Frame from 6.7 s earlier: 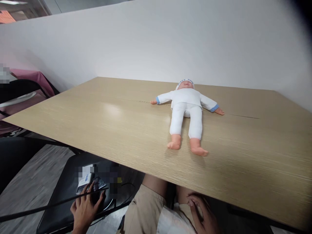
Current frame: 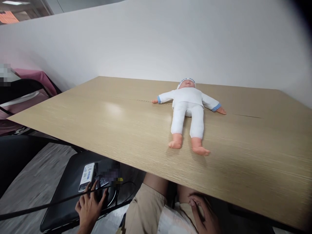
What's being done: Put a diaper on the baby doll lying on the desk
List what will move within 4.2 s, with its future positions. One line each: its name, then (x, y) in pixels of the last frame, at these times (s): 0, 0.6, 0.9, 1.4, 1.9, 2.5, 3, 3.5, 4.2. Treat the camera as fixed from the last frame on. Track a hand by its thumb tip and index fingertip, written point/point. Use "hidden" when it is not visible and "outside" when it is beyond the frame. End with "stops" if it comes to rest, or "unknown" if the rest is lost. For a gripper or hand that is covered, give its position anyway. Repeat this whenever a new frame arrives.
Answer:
left hand: (104, 191)/(95, 181) (101, 190)/(95, 180) (100, 186)/(95, 177) (100, 186)/(95, 176) (105, 182)/(103, 172) (114, 180)/(113, 170) (113, 181)/(110, 170) (112, 181)/(110, 172) (112, 182)/(112, 173)

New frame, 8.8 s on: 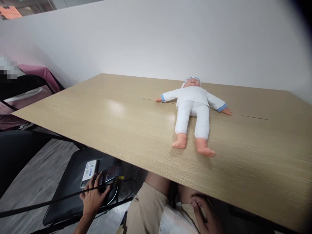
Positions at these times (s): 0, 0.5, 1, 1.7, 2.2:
left hand: (108, 184)/(100, 173) (108, 183)/(103, 173) (104, 186)/(97, 176) (108, 183)/(103, 172) (115, 180)/(114, 169)

